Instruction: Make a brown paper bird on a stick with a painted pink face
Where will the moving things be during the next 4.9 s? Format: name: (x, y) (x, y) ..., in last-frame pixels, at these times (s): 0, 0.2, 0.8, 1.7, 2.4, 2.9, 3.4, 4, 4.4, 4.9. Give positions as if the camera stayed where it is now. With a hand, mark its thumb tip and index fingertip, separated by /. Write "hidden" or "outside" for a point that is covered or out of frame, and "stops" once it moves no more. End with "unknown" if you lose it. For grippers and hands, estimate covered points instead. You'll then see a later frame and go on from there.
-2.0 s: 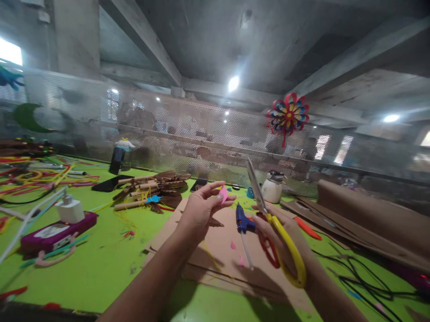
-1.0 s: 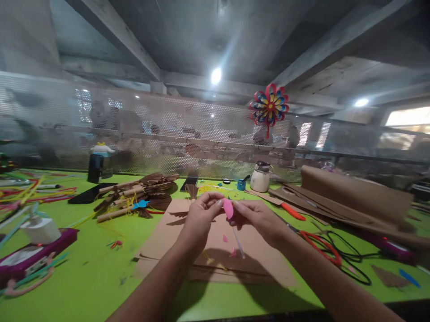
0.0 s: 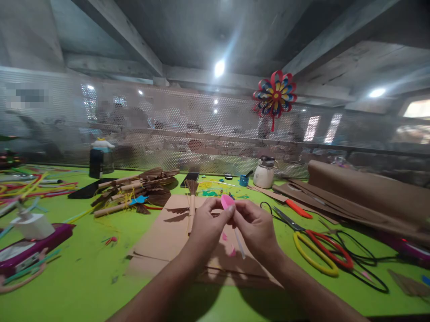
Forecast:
scissors with yellow and red handles: (307, 237) (307, 237) (307, 237) (307, 237) (302, 236) (312, 210) (284, 238) (285, 236) stops
pink paper cutout: (228, 203) (229, 204) (225, 205) (224, 207) (217, 202) (224, 207) (229, 218) stops
left hand: (237, 207)/(233, 205) (232, 207)/(230, 213) (228, 206)/(228, 206) (230, 208)/(225, 210) (222, 202)/(222, 197) (227, 202)/(228, 204) (234, 214)/(236, 218) (234, 214)/(237, 212) (235, 214)/(236, 217) (235, 215)/(236, 217)
right hand: (230, 209)/(228, 207) (232, 209)/(233, 203) (234, 217)/(232, 202) (249, 217)/(248, 221) (311, 246)/(297, 228) (312, 223)/(295, 203) (285, 250)/(264, 226) (296, 256)/(268, 226) (301, 254)/(269, 221) (303, 254)/(268, 222)

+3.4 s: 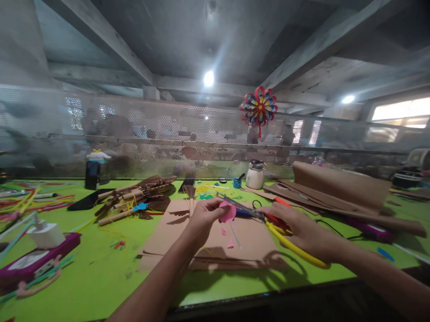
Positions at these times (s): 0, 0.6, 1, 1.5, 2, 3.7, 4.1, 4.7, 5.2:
scissors with yellow and red handles: (270, 223) (272, 222) (272, 222) (272, 223) (284, 208) (297, 239) stops
pink paper cutout: (227, 212) (228, 213) (229, 213) (229, 213) (229, 211) (218, 210) (220, 207) (252, 237) (238, 235)
small blue paint jar: (237, 183) (237, 183) (237, 183) (237, 183) (237, 183) (237, 183) (242, 191) (256, 217) (258, 219)
black marker with blue painted tip: (241, 177) (241, 177) (241, 177) (241, 177) (241, 177) (242, 177) (247, 184) (265, 210) (267, 209)
left hand: (230, 208)/(232, 211) (230, 208)/(233, 207) (231, 208)/(233, 211) (231, 208)/(233, 211) (233, 206)/(234, 211) (224, 209)/(222, 213) (222, 206)/(221, 208) (250, 235)/(250, 229) (235, 234)/(236, 235)
right hand: (272, 232)/(255, 216) (280, 236)/(258, 216) (283, 235)/(259, 212) (285, 234)/(258, 212) (288, 218)/(274, 207) (237, 181)/(239, 181) unknown

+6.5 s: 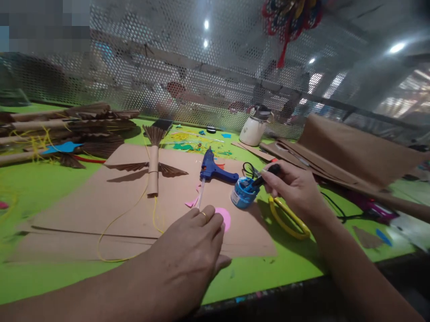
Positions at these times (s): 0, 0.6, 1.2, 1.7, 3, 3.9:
black marker with blue painted tip: (263, 178) (240, 171) (248, 171) (251, 170) (254, 185) (258, 188)
left hand: (230, 259)/(223, 243) (232, 268)/(227, 239) (230, 259)/(227, 238) (232, 264)/(228, 235) (241, 278)/(238, 239) (240, 276)/(241, 239)
right hand: (264, 175)/(264, 179) (238, 168)/(238, 176) (243, 173)/(241, 174) (255, 168)/(252, 170) (256, 178)/(255, 183) (259, 180)/(258, 186)

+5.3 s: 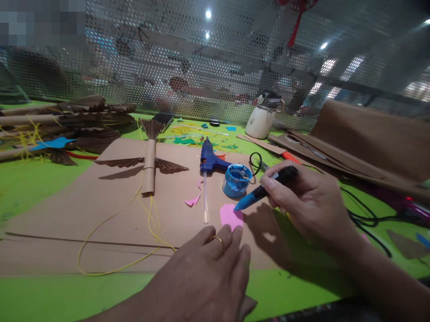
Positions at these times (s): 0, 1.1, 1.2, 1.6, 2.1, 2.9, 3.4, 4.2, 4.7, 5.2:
black marker with blue painted tip: (264, 190) (263, 190) (263, 190) (263, 191) (263, 191) (277, 185) (264, 192) (268, 198) (270, 203) (264, 193)
right hand: (263, 181)/(265, 187) (262, 182)/(264, 189) (262, 183)/(264, 189) (263, 183)/(263, 190) (262, 183)/(263, 188) (280, 172)/(279, 181) (263, 186)/(262, 188) (270, 198)/(264, 194) (272, 209)/(263, 204) (257, 192)/(262, 193)

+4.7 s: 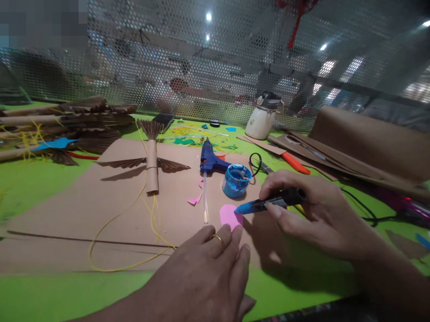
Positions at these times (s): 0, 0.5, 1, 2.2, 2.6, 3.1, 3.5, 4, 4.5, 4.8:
black marker with blue painted tip: (269, 202) (264, 193) (259, 187) (255, 188) (261, 184) (255, 188) (257, 186) stops
right hand: (271, 209)/(263, 204) (256, 192)/(261, 192) (254, 176)/(265, 187) (256, 165)/(267, 187) (264, 161)/(271, 179) (257, 164)/(268, 186) (261, 162)/(270, 184) (261, 164)/(269, 186) stops

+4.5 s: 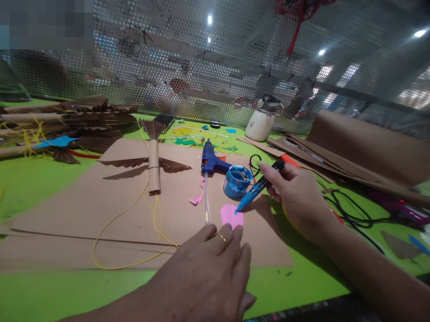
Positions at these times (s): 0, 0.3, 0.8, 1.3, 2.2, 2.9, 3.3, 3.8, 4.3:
black marker with blue painted tip: (259, 186) (259, 185) (260, 185) (259, 186) (260, 186) (272, 176) (261, 184) (256, 188) (257, 188)
right hand: (261, 166)/(269, 188) (262, 166)/(270, 189) (262, 166)/(269, 188) (262, 166)/(270, 188) (261, 166)/(270, 188) (282, 156)/(278, 171) (265, 170)/(267, 187) (258, 174)/(266, 197) (257, 174)/(270, 197)

